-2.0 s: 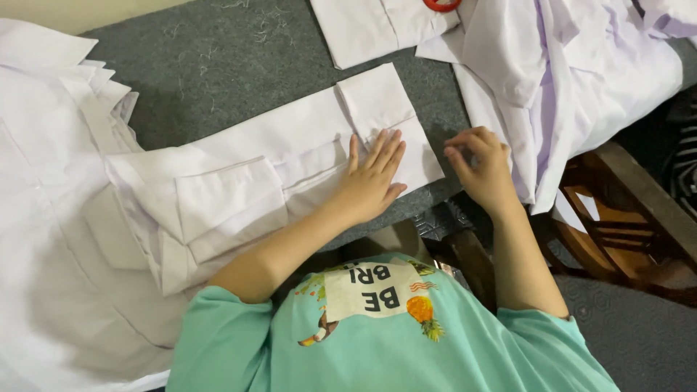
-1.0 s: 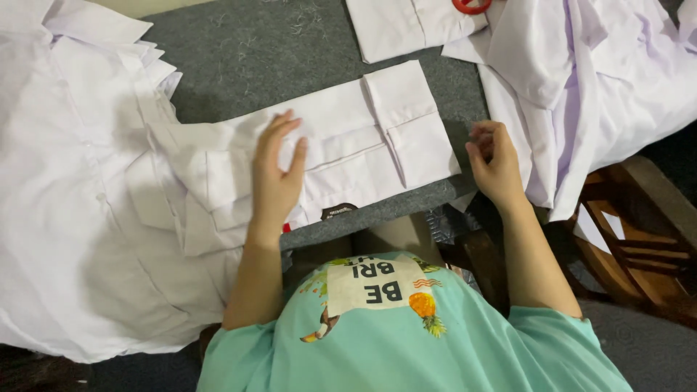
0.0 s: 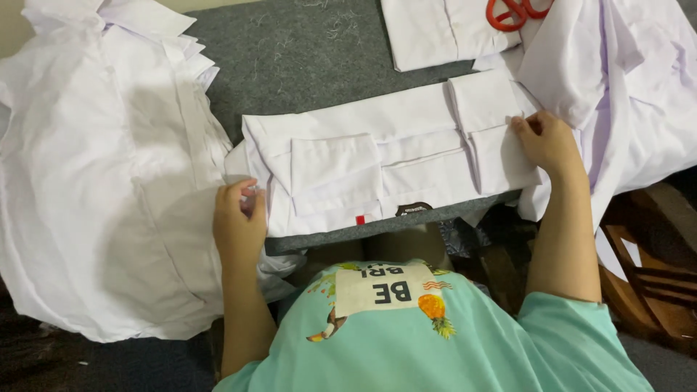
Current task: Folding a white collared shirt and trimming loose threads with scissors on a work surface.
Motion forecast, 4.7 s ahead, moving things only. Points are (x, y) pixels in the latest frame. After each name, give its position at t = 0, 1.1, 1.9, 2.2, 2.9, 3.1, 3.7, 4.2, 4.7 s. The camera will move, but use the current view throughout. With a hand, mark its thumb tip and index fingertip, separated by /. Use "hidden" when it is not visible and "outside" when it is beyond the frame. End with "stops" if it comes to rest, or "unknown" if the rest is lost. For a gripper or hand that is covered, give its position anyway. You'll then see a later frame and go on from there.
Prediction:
white collared shirt with badge: (392, 161) (380, 157) (378, 158) (374, 160) (378, 159) stops
left hand: (260, 194)/(256, 182) (275, 222)/(263, 237) (279, 233)/(270, 256) (268, 231)/(256, 234) (277, 234)/(272, 236) (277, 237)/(270, 237) (358, 189)/(348, 159) (363, 184)/(354, 153) (348, 185)/(337, 154)
right hand: (517, 118)/(525, 133) (360, 153)/(355, 137) (251, 121)/(255, 126) (246, 117)/(248, 105) (302, 229)/(292, 196) (303, 234)/(294, 198) (394, 183)/(401, 152) (394, 166)/(399, 132) (357, 184)/(361, 149)

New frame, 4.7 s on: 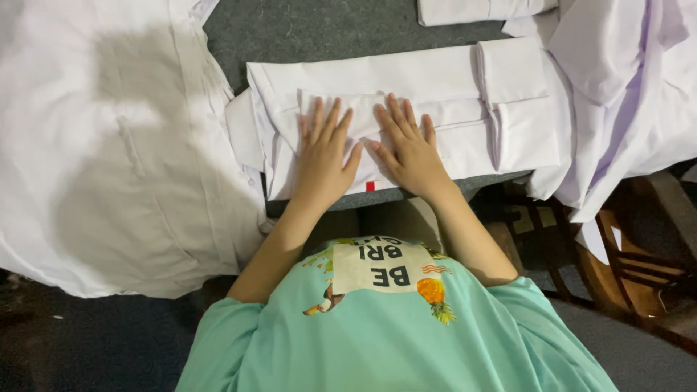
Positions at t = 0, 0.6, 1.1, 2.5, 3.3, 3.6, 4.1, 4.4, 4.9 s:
white collared shirt with badge: (397, 118) (396, 120) (400, 117) (416, 122) (416, 120) (420, 119) (410, 113) (351, 107) (328, 116)
left hand: (361, 147)/(352, 111) (266, 136)/(244, 118) (276, 85)/(257, 60) (275, 145)/(231, 119) (269, 130)/(244, 104) (268, 133)/(244, 104) (247, 131)/(228, 107) (253, 99)/(290, 88) (260, 110)/(252, 94)
right hand: (371, 146)/(377, 109) (383, 120)/(400, 94) (386, 48)/(377, 37) (531, 91)/(547, 112) (551, 80)/(548, 80) (549, 81)/(553, 83) (506, 32)/(518, 6) (291, 85)/(294, 63) (320, 117)/(308, 86)

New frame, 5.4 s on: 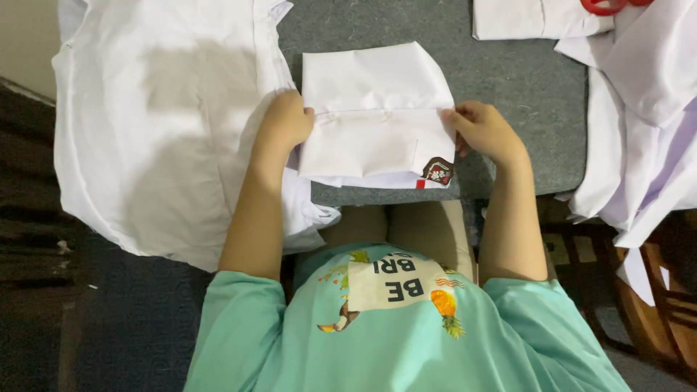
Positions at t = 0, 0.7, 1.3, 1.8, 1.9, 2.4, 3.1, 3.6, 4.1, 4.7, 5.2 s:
white collared shirt with badge: (377, 114) (411, 127) (415, 127) (409, 124) stops
left hand: (308, 109)/(300, 105) (356, 162)/(340, 143) (352, 147)/(322, 123) (349, 87)/(345, 108) (365, 60)/(344, 99) (359, 63)/(364, 52) (349, 169)/(336, 159) (338, 178)/(331, 175) (356, 183)/(339, 157) (442, 193)/(458, 178) (444, 202)/(463, 194)
right hand: (447, 114)/(449, 119) (527, 137)/(529, 167) (475, 140)/(465, 150) (499, 70)/(480, 99) (486, 70)/(480, 93) (471, 76)/(470, 81) (476, 188)/(475, 181) (448, 209)/(450, 206) (450, 207)/(453, 201) (467, 173)/(471, 158) (467, 158)/(474, 139)

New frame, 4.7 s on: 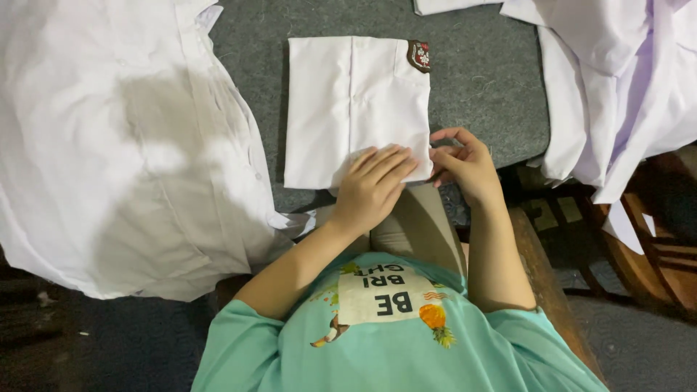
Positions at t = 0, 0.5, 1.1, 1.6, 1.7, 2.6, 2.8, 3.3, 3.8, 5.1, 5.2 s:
left hand: (406, 179)/(418, 161) (410, 188)/(426, 177) (425, 187)/(437, 167) (432, 200)/(431, 147) (427, 205)/(428, 147) (323, 136)/(300, 116) (306, 170)/(290, 165) (302, 176)/(290, 179) (313, 202)/(303, 195) (333, 201)/(337, 213) (338, 196)/(343, 201)
right hand: (431, 154)/(433, 138) (428, 138)/(432, 118) (438, 121)/(436, 136) (430, 111)/(426, 113) (429, 113)/(429, 116) (421, 109)/(430, 96) (341, 165)/(339, 128) (354, 205)/(349, 167) (373, 199)/(357, 176) (397, 208)/(397, 218) (382, 215)/(380, 227)

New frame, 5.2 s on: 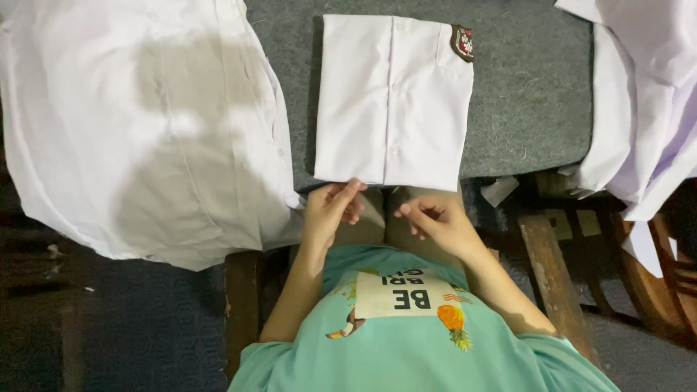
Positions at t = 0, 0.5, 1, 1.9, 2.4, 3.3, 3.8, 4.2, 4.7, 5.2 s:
left hand: (358, 182)/(362, 188) (363, 181)/(365, 183) (366, 180)/(376, 184) (363, 179)/(379, 191) (367, 179)/(373, 185) (380, 186)/(385, 142) (391, 171)/(386, 174) (388, 172)/(380, 165) (400, 147)/(392, 148) (412, 97)/(406, 56)
right hand: (402, 206)/(399, 218) (408, 188)/(398, 195) (435, 176)/(414, 198) (470, 157)/(475, 150) (382, 191)/(374, 171) (389, 184)/(387, 181) (471, 111)/(477, 91) (395, 154)/(388, 151) outside (424, 79)/(418, 71)

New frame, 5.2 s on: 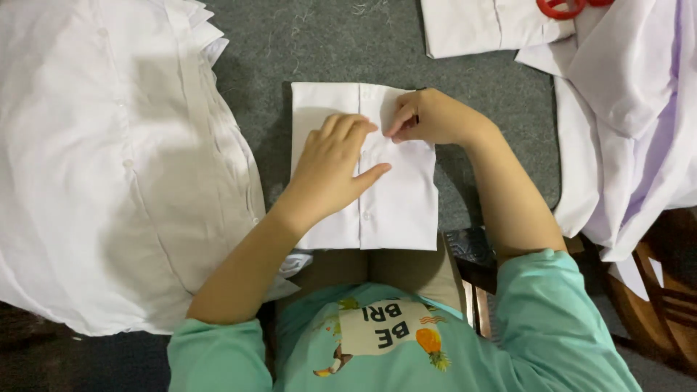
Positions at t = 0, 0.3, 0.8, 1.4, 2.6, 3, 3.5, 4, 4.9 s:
white collared shirt with badge: (365, 167) (363, 168) (364, 167) (364, 166) (363, 164) (360, 152) (360, 128) (355, 117) (354, 117)
left hand: (383, 169)/(374, 131) (402, 183)/(378, 121) (403, 178)/(376, 119) (404, 176)/(379, 116) (332, 90)/(322, 61) (301, 75)/(301, 79) (302, 84)/(285, 95) (401, 161)/(394, 112) (407, 186)/(411, 148)
right hand: (396, 143)/(389, 136) (414, 107)/(409, 101) (395, 152)/(387, 143) (507, 51)/(500, 43) (463, 57)/(462, 45) (417, 81)/(431, 75) (408, 66)/(419, 74) (412, 25)/(413, 26) (287, 29)/(322, 48)

